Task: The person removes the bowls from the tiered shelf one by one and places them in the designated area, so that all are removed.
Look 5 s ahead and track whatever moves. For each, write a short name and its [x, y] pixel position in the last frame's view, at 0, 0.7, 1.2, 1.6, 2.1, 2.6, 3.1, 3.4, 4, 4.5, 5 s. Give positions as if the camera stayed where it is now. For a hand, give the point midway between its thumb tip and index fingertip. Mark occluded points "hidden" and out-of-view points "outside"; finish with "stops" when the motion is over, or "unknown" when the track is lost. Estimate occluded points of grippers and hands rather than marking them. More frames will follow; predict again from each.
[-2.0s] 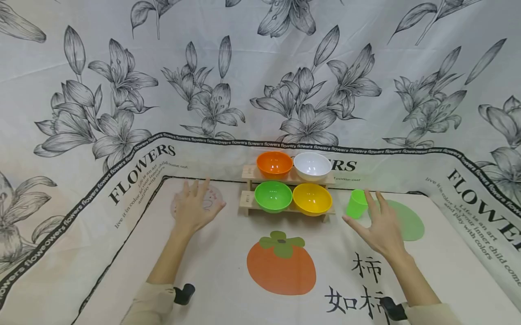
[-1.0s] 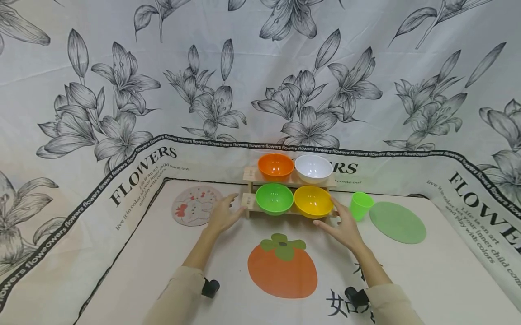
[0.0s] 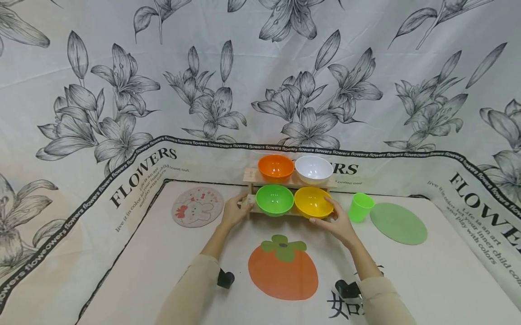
yellow bowl: [314, 202] [318, 205] [319, 216] [317, 224] [309, 234] [292, 238] [272, 241] [265, 241] [261, 244] stops
right hand: [326, 206] [331, 210] [332, 220] [331, 227] [323, 237] [306, 241] [286, 241] [279, 241] [276, 245] [281, 240] [304, 214]

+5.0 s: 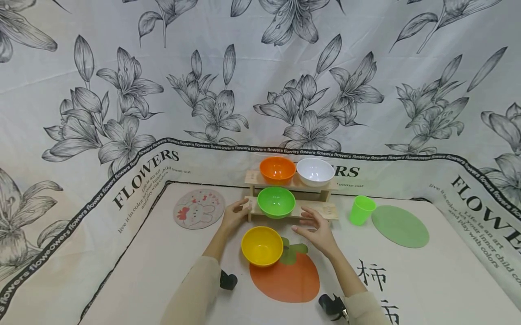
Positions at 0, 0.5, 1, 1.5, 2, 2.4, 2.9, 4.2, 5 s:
green bowl: [277, 202] [277, 202] [277, 202] [277, 202] [277, 202] [278, 203] [278, 206] [295, 216] [297, 226]
right hand: [306, 216] [308, 208] [301, 205] [294, 204] [293, 204] [293, 204] [294, 208] [311, 218] [315, 229]

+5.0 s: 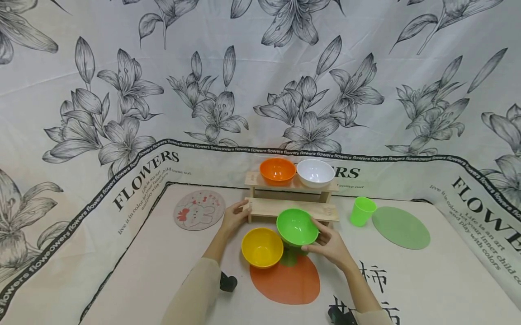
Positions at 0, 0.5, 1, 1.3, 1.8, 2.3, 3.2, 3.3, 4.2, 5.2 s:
green bowl: [297, 227] [301, 235] [302, 239] [304, 243] [305, 248] stops
right hand: [315, 230] [317, 237] [320, 242] [322, 246] [323, 249] [325, 250] [343, 198] [344, 194] [339, 177] [332, 177]

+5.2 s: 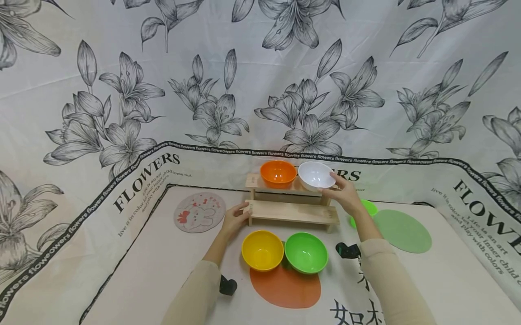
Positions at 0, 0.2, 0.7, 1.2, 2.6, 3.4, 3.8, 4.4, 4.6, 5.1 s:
white bowl: [317, 176] [318, 177] [319, 181] [324, 186] [339, 216] [346, 229] [350, 235] [350, 246] [350, 249] [349, 253]
right hand: [333, 180] [334, 181] [336, 184] [341, 190] [356, 220] [363, 235] [366, 239] [368, 249] [368, 252] [368, 256]

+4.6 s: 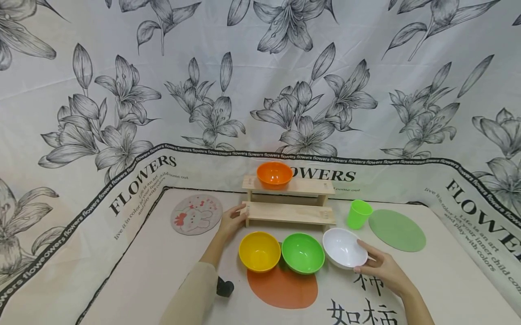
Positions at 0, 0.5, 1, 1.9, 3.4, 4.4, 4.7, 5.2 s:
white bowl: [345, 248] [344, 252] [343, 252] [334, 251] stops
right hand: [363, 251] [363, 255] [362, 254] [366, 232] [331, 193] [314, 181] [309, 179] [300, 177]

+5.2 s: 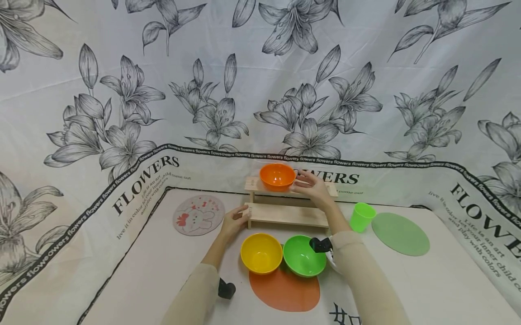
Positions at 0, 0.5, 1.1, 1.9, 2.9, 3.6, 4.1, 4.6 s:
orange bowl: [278, 177] [278, 177] [277, 177] [279, 179] [287, 187] [296, 195] [304, 202] [315, 209]
right hand: [303, 178] [295, 178] [291, 177] [294, 179] [303, 187] [313, 195] [321, 203] [332, 210]

